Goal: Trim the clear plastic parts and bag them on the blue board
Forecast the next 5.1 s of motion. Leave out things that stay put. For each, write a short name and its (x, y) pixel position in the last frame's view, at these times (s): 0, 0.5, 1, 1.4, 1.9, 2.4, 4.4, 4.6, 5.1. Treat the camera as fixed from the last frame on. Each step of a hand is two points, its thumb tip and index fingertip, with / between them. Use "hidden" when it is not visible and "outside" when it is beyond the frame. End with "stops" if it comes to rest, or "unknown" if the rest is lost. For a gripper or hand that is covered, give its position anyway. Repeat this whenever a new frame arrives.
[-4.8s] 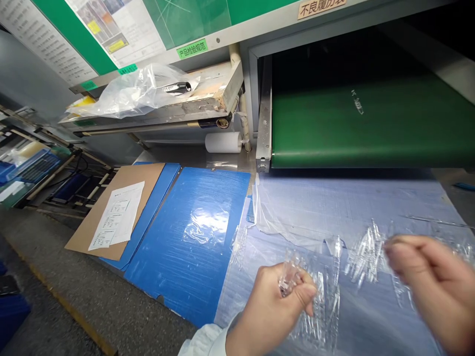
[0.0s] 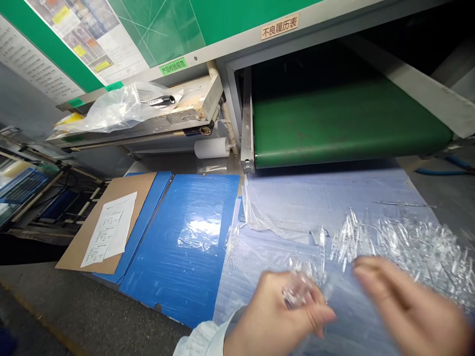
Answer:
yellow and black utility knife: hidden (343, 268) (329, 278) (347, 295) (357, 296) (375, 305) hidden (323, 279) (338, 282)
bunch of clear plastic parts: (296, 291) (281, 276) (286, 282) (286, 298) (271, 278) (261, 291) (293, 302) (288, 287) (283, 283)
clear plastic part: hidden hidden hidden (313, 282) (313, 280) (328, 288) hidden (300, 320) hidden
left hand: (333, 309)/(324, 315) (292, 284)/(288, 287) (309, 291)/(299, 293) (300, 276)/(308, 282) (269, 262)/(265, 263) (276, 285)/(275, 280) (315, 300)/(309, 315) (315, 294)/(309, 303) (310, 286)/(305, 290)

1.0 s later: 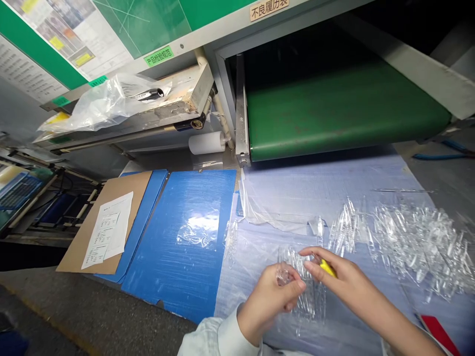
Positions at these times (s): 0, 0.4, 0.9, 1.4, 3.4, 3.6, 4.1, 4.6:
yellow and black utility knife: (327, 268) (345, 283) (355, 284) (373, 292) hidden (321, 269) (336, 271) (329, 266)
bunch of clear plastic parts: (285, 274) (285, 289) (270, 271) (260, 284) (291, 294) (286, 279) (281, 275) (270, 260)
clear plastic part: hidden (312, 272) (311, 271) (326, 278) hidden (299, 311) hidden hidden
left hand: (307, 281)/(298, 284) (298, 267)/(306, 273) (268, 255)/(264, 257) (275, 277)/(273, 272) (313, 291)/(307, 305) (313, 285)/(307, 293) (308, 277)/(304, 281) (288, 259)/(289, 258)
right hand: (304, 262)/(301, 260) (310, 254)/(323, 269) (324, 258)/(340, 279) (348, 250)/(364, 274) (359, 247)/(355, 251) (305, 258)/(311, 264) (308, 265)/(312, 269) (306, 261)/(318, 271)

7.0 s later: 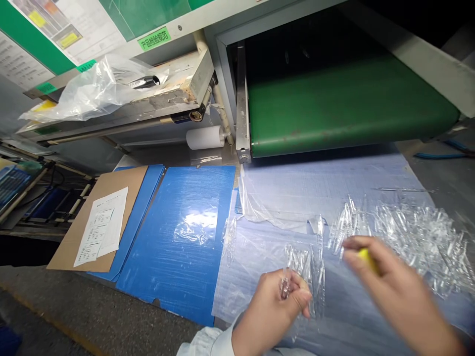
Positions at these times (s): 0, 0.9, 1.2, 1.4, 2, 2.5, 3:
yellow and black utility knife: (367, 259) (337, 272) (325, 270) (332, 280) (340, 283) (343, 298) (341, 294)
bunch of clear plastic parts: (286, 288) (279, 273) (275, 269) (287, 280) (289, 281) (288, 283) (286, 285)
clear plastic part: hidden hidden hidden hidden (313, 304) (302, 308) (300, 299)
left hand: (314, 293)/(311, 305) (304, 276)/(302, 275) (293, 264)/(303, 277) (300, 271)/(321, 293) (319, 281)/(331, 304) (314, 284)/(309, 292) (311, 282)/(306, 299)
right hand: (333, 258)/(332, 255) (308, 259)/(315, 275) (298, 261)/(305, 270) (298, 254)/(308, 268) (309, 246)/(320, 264) (315, 293)/(317, 321) (313, 289)/(313, 298)

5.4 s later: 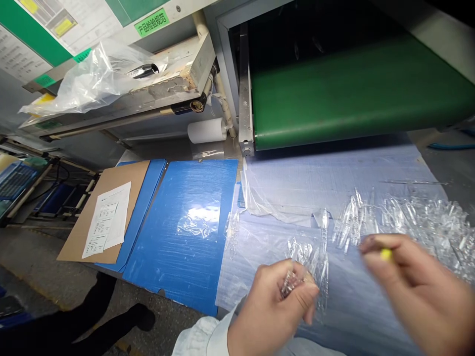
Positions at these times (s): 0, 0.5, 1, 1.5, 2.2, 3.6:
yellow and black utility knife: (385, 254) (333, 258) (355, 271) (356, 281) (358, 296) hidden
bunch of clear plastic parts: (290, 283) (283, 250) (288, 263) (293, 268) (296, 275) (294, 278)
clear plastic part: hidden hidden (327, 288) (314, 282) (313, 302) (309, 300)
left hand: (326, 291)/(319, 311) (296, 248)/(303, 261) (308, 256)/(324, 273) (329, 269)/(330, 276) (326, 276)/(321, 289) (320, 279)/(316, 298)
right hand: (352, 260)/(349, 250) (313, 250)/(319, 252) (319, 235)/(332, 254) (325, 241)/(323, 257) (326, 288)/(333, 313) unknown

